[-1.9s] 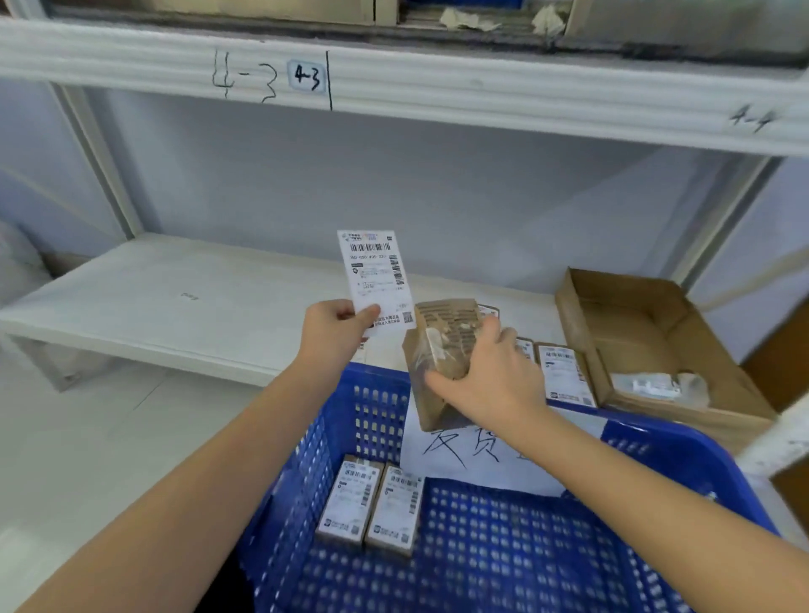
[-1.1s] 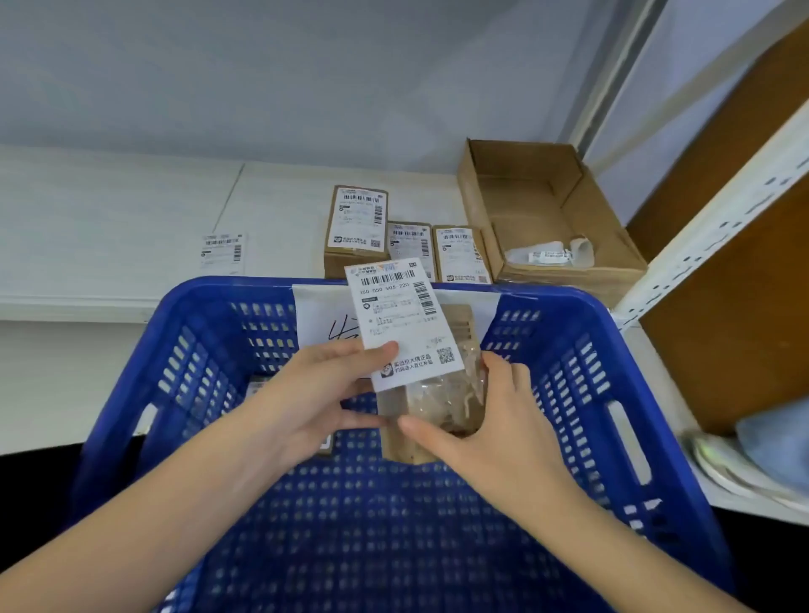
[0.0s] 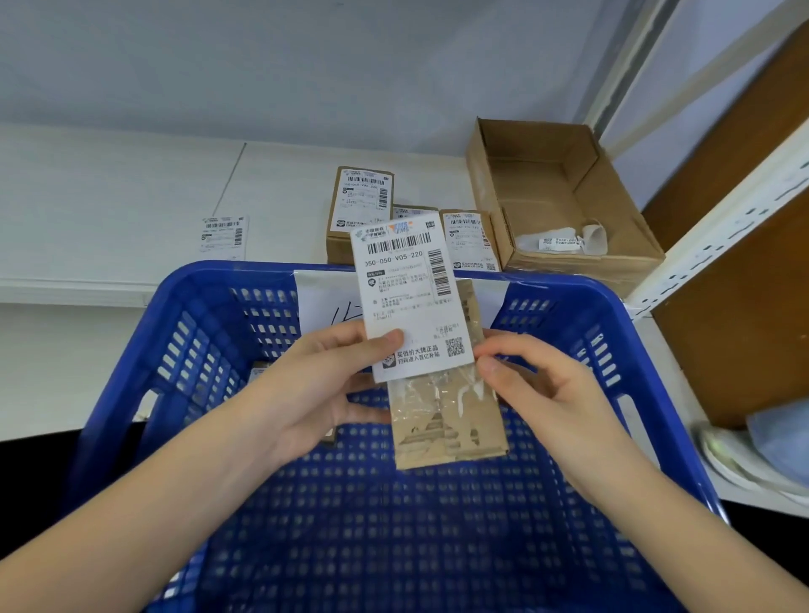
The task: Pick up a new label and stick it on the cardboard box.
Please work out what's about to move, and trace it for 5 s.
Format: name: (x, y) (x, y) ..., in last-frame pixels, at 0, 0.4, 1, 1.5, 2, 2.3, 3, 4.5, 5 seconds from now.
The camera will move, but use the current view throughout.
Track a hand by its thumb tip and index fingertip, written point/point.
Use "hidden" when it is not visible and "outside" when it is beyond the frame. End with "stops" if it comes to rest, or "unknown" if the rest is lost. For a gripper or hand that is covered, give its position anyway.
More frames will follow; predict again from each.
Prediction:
left hand: (404, 342)/(417, 334) (405, 342)/(418, 332) (405, 340)/(417, 333) (405, 341)/(418, 334) (405, 340)/(418, 333) (405, 341)/(418, 335) (408, 345)/(417, 341) (427, 339)/(427, 290) (446, 347)/(422, 279)
right hand: (479, 367)/(464, 355) (474, 370)/(461, 357) (472, 373)/(459, 359) (475, 372)/(458, 358) (479, 373)/(456, 355) (474, 372)/(459, 357) (472, 375)/(456, 361) (460, 368)/(449, 363) (462, 375)/(445, 362)

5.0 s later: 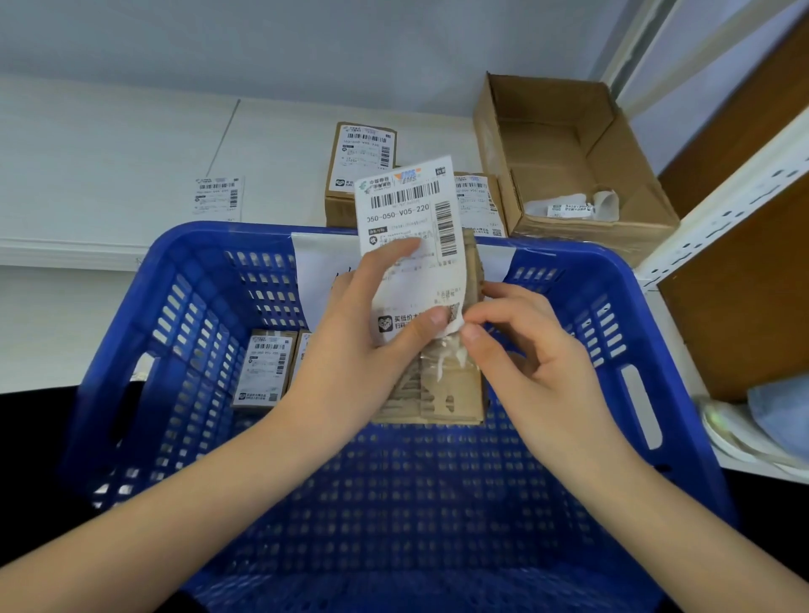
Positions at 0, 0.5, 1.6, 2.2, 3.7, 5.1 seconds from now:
left hand: (451, 306)/(426, 235) (437, 311)/(439, 300) (457, 332)/(462, 315) (456, 331)/(460, 315) (462, 333)/(468, 321) (433, 324)/(439, 329)
right hand: (467, 335)/(449, 322) (454, 327)/(447, 322) (458, 327)/(455, 322) (458, 326)/(453, 325) (459, 332)/(457, 338) (455, 329)/(478, 306)

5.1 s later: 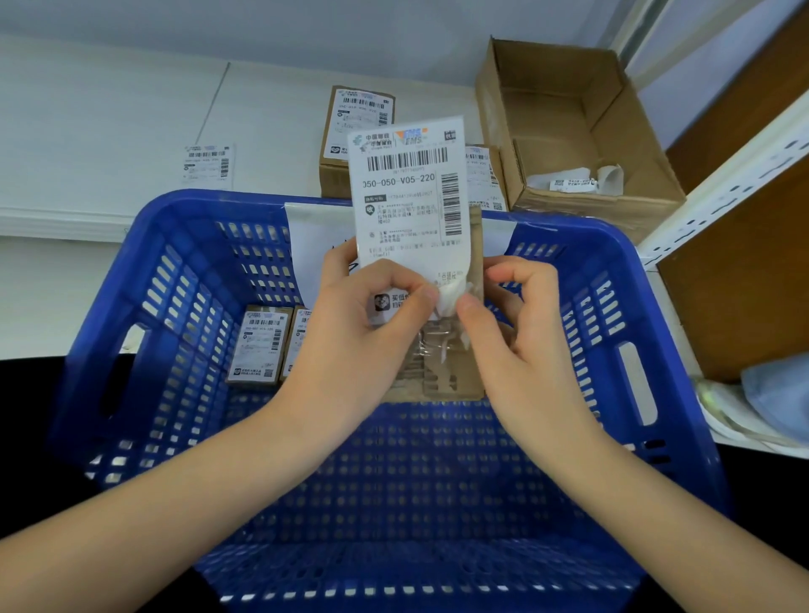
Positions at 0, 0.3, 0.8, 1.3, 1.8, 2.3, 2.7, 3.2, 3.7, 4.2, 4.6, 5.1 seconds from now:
white printed shipping label: (410, 217) (414, 216) (414, 209) (423, 207) (420, 234) (419, 265) (391, 295) (399, 305) (385, 309) (377, 310) (360, 308) (341, 328)
small taped cardboard box: (435, 321) (436, 322) (434, 319) (436, 316) (440, 333) (465, 343) (452, 364) (464, 361) (483, 351) (499, 348) (513, 346) (529, 350)
translucent label backing sheet: hidden hidden hidden hidden hidden hidden (410, 354) (427, 329) (441, 306) (448, 307) (453, 304) (461, 321)
left hand: (431, 294)/(437, 299) (433, 293)/(442, 294) (428, 286)/(432, 294) (420, 276)/(432, 288) (420, 285)/(421, 285) (435, 320)/(431, 323) (432, 307)/(389, 338) (406, 296)/(400, 304) (384, 288)/(375, 292) (364, 291)/(354, 296) (343, 298)/(331, 302) (313, 324)/(305, 332)
right hand: (453, 299)/(478, 275) (443, 296)/(471, 284) (453, 295)/(502, 278) (459, 293)/(478, 265) (449, 300)/(489, 251) (443, 321)/(489, 270) (419, 350)/(467, 284) (435, 340)/(482, 283) (461, 324)/(504, 272) (482, 318)/(525, 266) (497, 318)/(537, 267) (519, 325)/(557, 276)

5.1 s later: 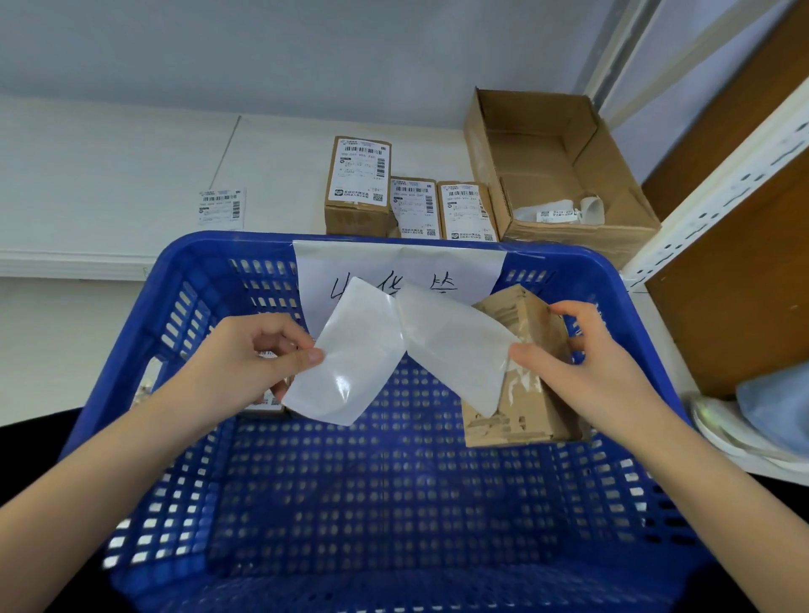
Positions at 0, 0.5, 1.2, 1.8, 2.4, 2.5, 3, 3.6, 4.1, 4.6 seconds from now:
white printed shipping label: (348, 353) (323, 347) (389, 309) (448, 320) (446, 324) (445, 325) (453, 351) (460, 369) (451, 313) (498, 229)
small taped cardboard box: (521, 368) (521, 363) (457, 350) (460, 340) (458, 340) (457, 341) (456, 360) (462, 380) (442, 329) (494, 241)
translucent label backing sheet: (458, 344) (474, 308) (455, 272) (480, 226) (489, 214) (490, 214) (521, 249) (550, 312) (554, 259) (593, 145)
left hand: (322, 350)/(315, 357) (297, 344)/(286, 353) (356, 338)/(356, 343) (409, 339)/(416, 330) (409, 336)/(414, 303) (404, 335)/(414, 304) (413, 346)/(424, 308) (419, 363)/(433, 328) (414, 304)/(422, 273) (465, 223)/(461, 201)
right hand: (510, 345)/(543, 300) (511, 338)/(546, 295) (472, 313)/(492, 287) (486, 298)/(506, 276) (477, 312)/(523, 235) (480, 314)/(516, 234) (553, 252)/(529, 185) (552, 314)/(530, 302) (597, 233)/(567, 208) (615, 164)/(617, 140)

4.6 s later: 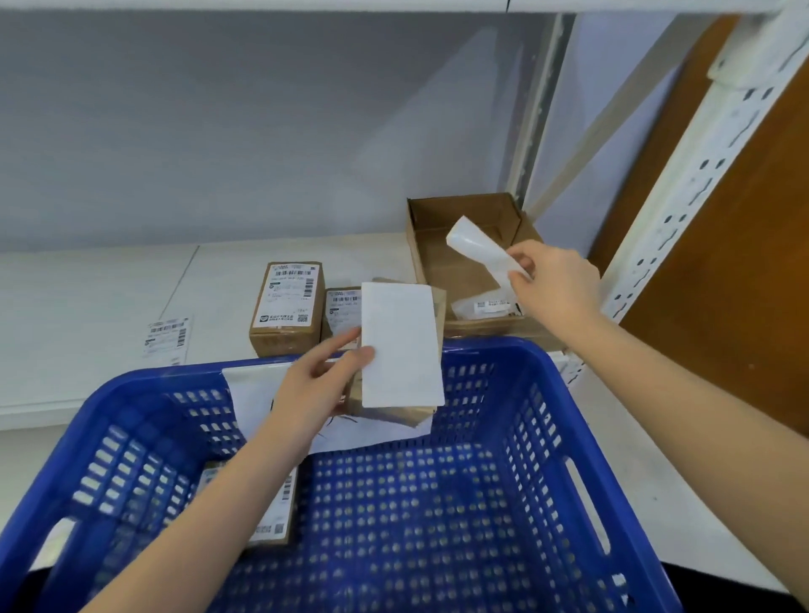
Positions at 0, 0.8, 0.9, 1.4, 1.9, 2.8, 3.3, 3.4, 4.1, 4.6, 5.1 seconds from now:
white printed shipping label: (401, 345) (423, 309) (423, 309) (404, 328) (359, 357) (339, 427) (344, 426) (344, 424) (316, 409) (296, 389) (302, 394)
small taped cardboard box: (398, 358) (422, 322) (421, 321) (402, 342) (359, 378) (338, 435) (346, 436) (347, 436) (365, 428) (346, 442) (337, 435)
translucent label backing sheet: (487, 253) (472, 298) (471, 299) (454, 298) (452, 311) stops
left hand: (366, 345)/(362, 323) (392, 307)/(385, 294) (392, 307)/(386, 294) (372, 328)/(370, 315) (320, 366)/(330, 360) (295, 440)/(298, 406) (299, 443)/(313, 416) (299, 443)/(313, 415) (272, 418)/(295, 424) (252, 406)/(295, 391) (253, 415)/(301, 397)
right hand: (512, 266)/(511, 244) (477, 295)/(491, 293) (476, 282)/(483, 295) (446, 283)/(466, 312) (407, 314)/(396, 314) (383, 398)/(375, 391) (391, 404)/(384, 393) (388, 404)/(384, 387) (381, 396)/(387, 361) (368, 403)/(373, 380) (364, 406)/(354, 372)

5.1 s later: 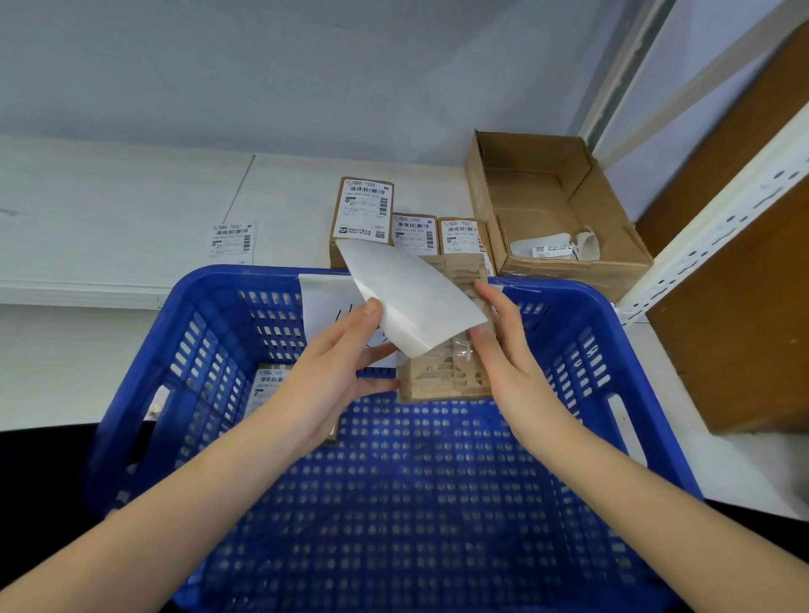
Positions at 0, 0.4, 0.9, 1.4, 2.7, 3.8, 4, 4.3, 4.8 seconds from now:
white printed shipping label: (412, 296) (417, 301) (400, 294) (410, 279) (434, 291) (424, 302) (424, 296) (411, 294) (384, 277)
small taped cardboard box: (445, 335) (443, 336) (452, 328) (449, 325) (467, 381) (441, 363) (443, 358) (438, 350) (440, 343)
left hand: (376, 305)/(403, 301) (382, 304)/(406, 297) (368, 293)/(387, 302) (389, 272)/(372, 289) (435, 311)/(423, 354) (411, 289)/(405, 303) (406, 287)/(403, 296) (388, 288)/(398, 291) (378, 282)/(404, 279)
right hand: (471, 313)/(470, 280) (451, 322)/(444, 292) (466, 310)/(460, 288) (459, 317)/(441, 297) (447, 326)/(439, 345) (438, 320)/(424, 322) (444, 321)/(433, 317) (445, 330)/(428, 311) (455, 333)/(437, 311)

